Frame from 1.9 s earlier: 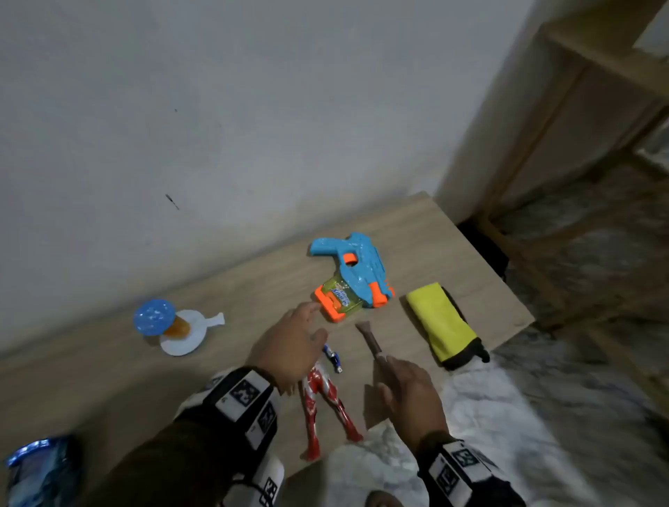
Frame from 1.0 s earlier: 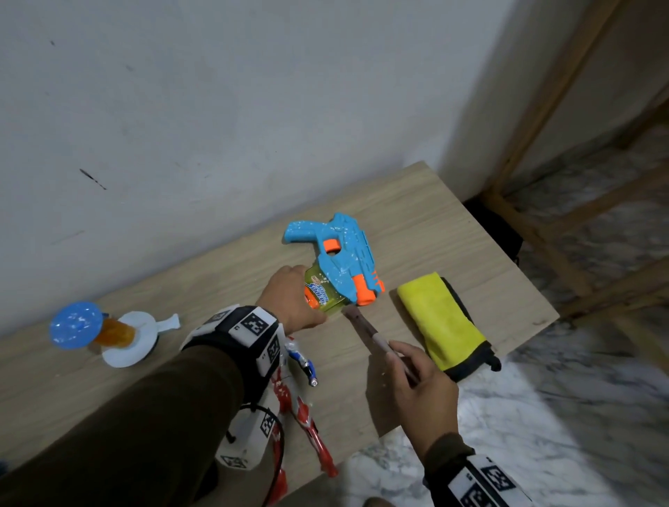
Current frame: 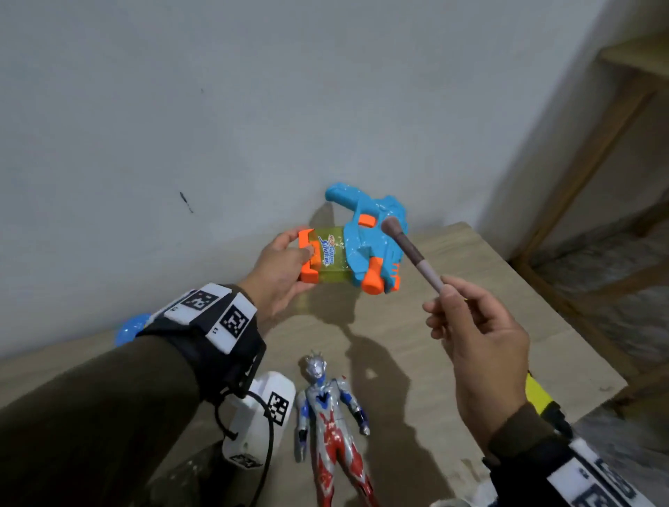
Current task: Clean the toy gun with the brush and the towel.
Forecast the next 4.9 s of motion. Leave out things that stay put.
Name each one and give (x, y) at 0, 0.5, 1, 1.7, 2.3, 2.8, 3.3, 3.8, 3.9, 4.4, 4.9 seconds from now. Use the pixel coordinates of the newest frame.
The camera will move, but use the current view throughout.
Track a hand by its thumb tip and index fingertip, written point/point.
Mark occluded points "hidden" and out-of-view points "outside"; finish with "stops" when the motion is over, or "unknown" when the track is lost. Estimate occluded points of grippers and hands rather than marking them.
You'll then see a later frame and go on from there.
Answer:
blue and orange toy water gun: (361, 243) (245, 256) outside outside outside outside outside outside outside outside outside
makeup brush: (430, 274) (325, 305) outside outside outside outside outside outside outside outside outside
left hand: (310, 249)/(310, 229) (134, 243)/(148, 214) outside outside outside outside outside outside outside outside outside
right hand: (447, 289)/(442, 279) (359, 311)/(337, 312) outside outside outside outside outside outside outside outside outside

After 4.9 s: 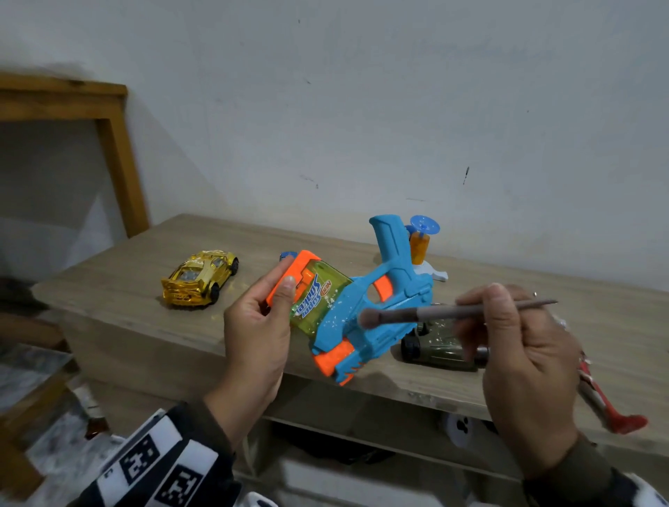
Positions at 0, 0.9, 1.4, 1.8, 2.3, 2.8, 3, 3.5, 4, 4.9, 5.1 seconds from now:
blue and orange toy water gun: (361, 306) (368, 313) (357, 310) (378, 320) (381, 327) (384, 335) (392, 338) (388, 340) (391, 318) (561, 368) (586, 373)
makeup brush: (453, 312) (450, 309) (404, 352) (391, 332) (415, 343) (394, 356) (439, 300) (389, 328) (429, 337) outside (651, 370)
left hand: (295, 274)/(294, 253) (294, 282)/(294, 263) (287, 281)/(287, 265) (306, 291)/(309, 270) (314, 299)/(319, 279) (327, 304)/(333, 284) (327, 303)/(335, 283) (322, 306)/(329, 282) (318, 294)/(322, 272) (488, 312)/(498, 300) (532, 325)/(510, 303)
right hand: (502, 291)/(459, 300) (491, 294)/(451, 306) (445, 312)/(418, 338) (435, 311)/(401, 326) (472, 310)/(431, 333) (432, 311)/(403, 340) (509, 291)/(450, 300) (440, 302)/(402, 323) (475, 310)/(430, 327) outside/(668, 390) outside

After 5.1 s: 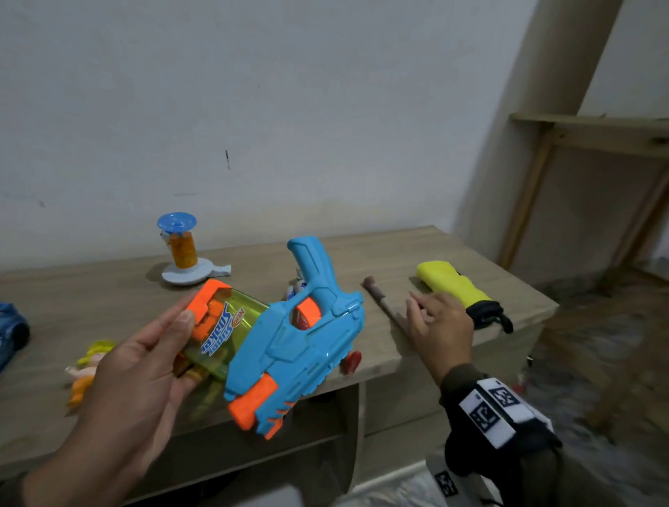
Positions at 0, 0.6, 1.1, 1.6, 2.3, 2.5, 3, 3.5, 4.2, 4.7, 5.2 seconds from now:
blue and orange toy water gun: (282, 340) (302, 345) (210, 376) (44, 362) (1, 375) outside outside outside outside outside outside
yellow towel with black edge: (460, 291) (441, 278) (305, 261) outside outside outside outside outside hidden hidden hidden
left hand: (193, 317)/(210, 293) (219, 321)/(235, 300) (98, 351)/(119, 325) outside outside outside outside outside outside outside outside
right hand: (410, 300)/(411, 295) (436, 290)/(438, 272) (315, 263)/(314, 228) outside outside outside (72, 340)/(42, 275) outside unknown

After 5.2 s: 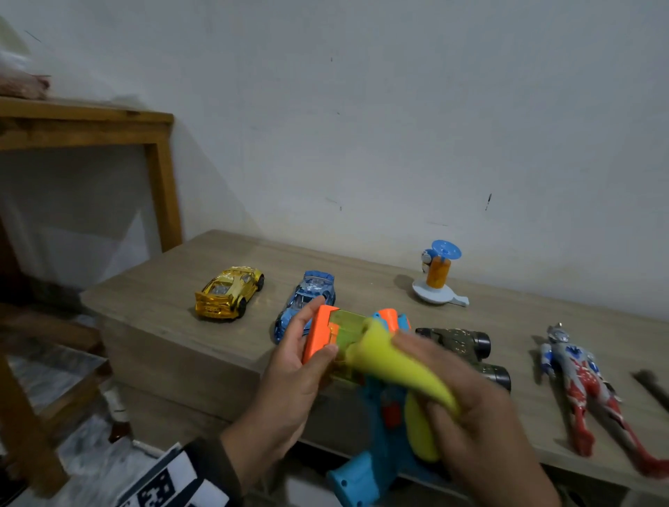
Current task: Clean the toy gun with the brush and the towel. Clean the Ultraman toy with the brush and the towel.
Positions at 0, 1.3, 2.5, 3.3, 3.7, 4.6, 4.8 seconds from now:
blue and orange toy water gun: (378, 392) (455, 353) (618, 372) (608, 287) (599, 283) (592, 315) (592, 315)
makeup brush: (655, 389) (655, 389) (655, 389) outside outside outside outside
yellow towel with black edge: (402, 376) (665, 383) outside outside stops
left hand: (338, 343)/(326, 294) (393, 316)/(389, 279) (548, 323)/(538, 284) (561, 259)/(539, 228) (565, 264)/(537, 243) (548, 297)/(565, 294) (566, 315)/(561, 311)
right hand: (423, 392)/(389, 337) outside/(633, 324) outside outside outside outside outside

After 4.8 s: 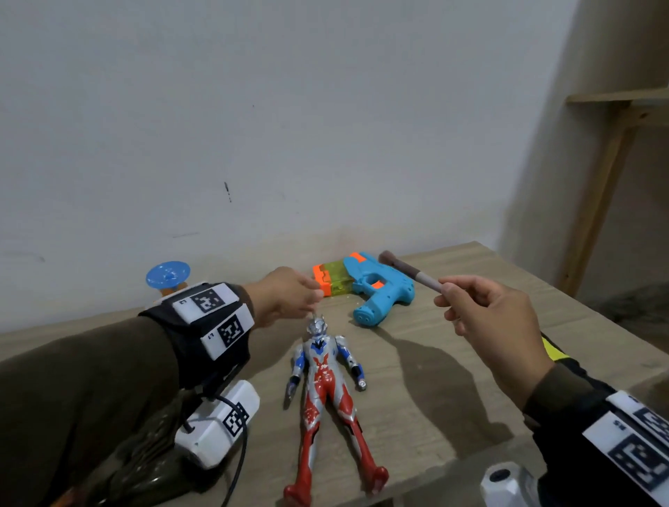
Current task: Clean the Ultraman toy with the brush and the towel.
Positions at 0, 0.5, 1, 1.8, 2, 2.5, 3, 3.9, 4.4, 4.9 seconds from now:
makeup brush: (434, 284) (425, 300) (426, 311) (351, 323) (240, 366) outside outside outside hidden hidden
Ultraman action figure: (325, 378) (325, 378) (318, 397) outside hidden hidden hidden hidden hidden hidden
left hand: (318, 298)/(322, 292) (302, 346)/(280, 330) (294, 373)/(290, 371) (204, 412)/(210, 397) outside/(40, 497) outside outside outside outside outside
right hand: (448, 282)/(437, 280) (442, 300)/(431, 296) (441, 313)/(429, 309) (363, 334)/(350, 335) (249, 392)/(227, 404) outside outside unknown

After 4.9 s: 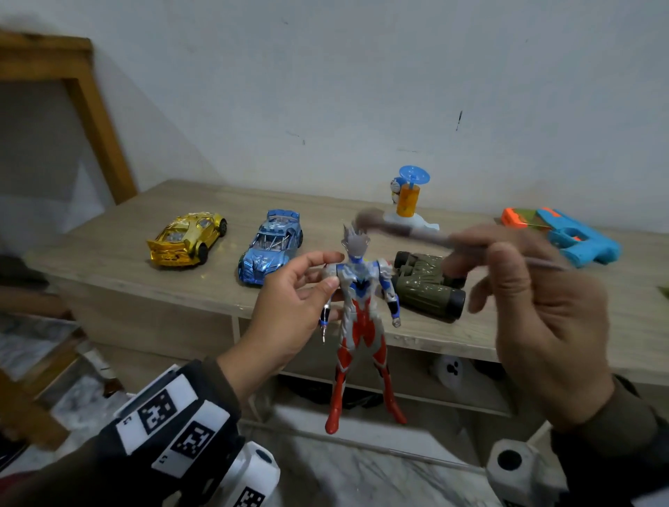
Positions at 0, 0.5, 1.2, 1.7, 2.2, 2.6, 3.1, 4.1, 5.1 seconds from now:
makeup brush: (455, 244) (540, 253) (599, 319) (595, 329) (595, 329) (595, 329) (595, 329) (595, 329) hidden
yellow towel with black edge: outside outside outside outside (660, 253) (596, 253) (484, 181) (477, 261) (512, 306)
Ultraman action figure: (364, 314) (381, 316) (551, 293) (597, 305) (557, 295) (441, 280) (396, 303) (420, 294) (347, 271)
left hand: (335, 278)/(346, 257) (352, 278)/(361, 258) (522, 253)/(539, 237) (571, 262)/(584, 246) (530, 255)/(544, 240) (408, 234)/(422, 220) (366, 251)/(375, 235) (401, 220)/(395, 194) (303, 176)/(322, 157)
right hand: (502, 243)/(456, 250) (611, 228)/(542, 248) (599, 336)/(597, 326) outside (650, 262)/(642, 227) (601, 277)/(558, 245) (492, 204)/(453, 167) (440, 273)/(446, 207) (493, 319)/(453, 265)

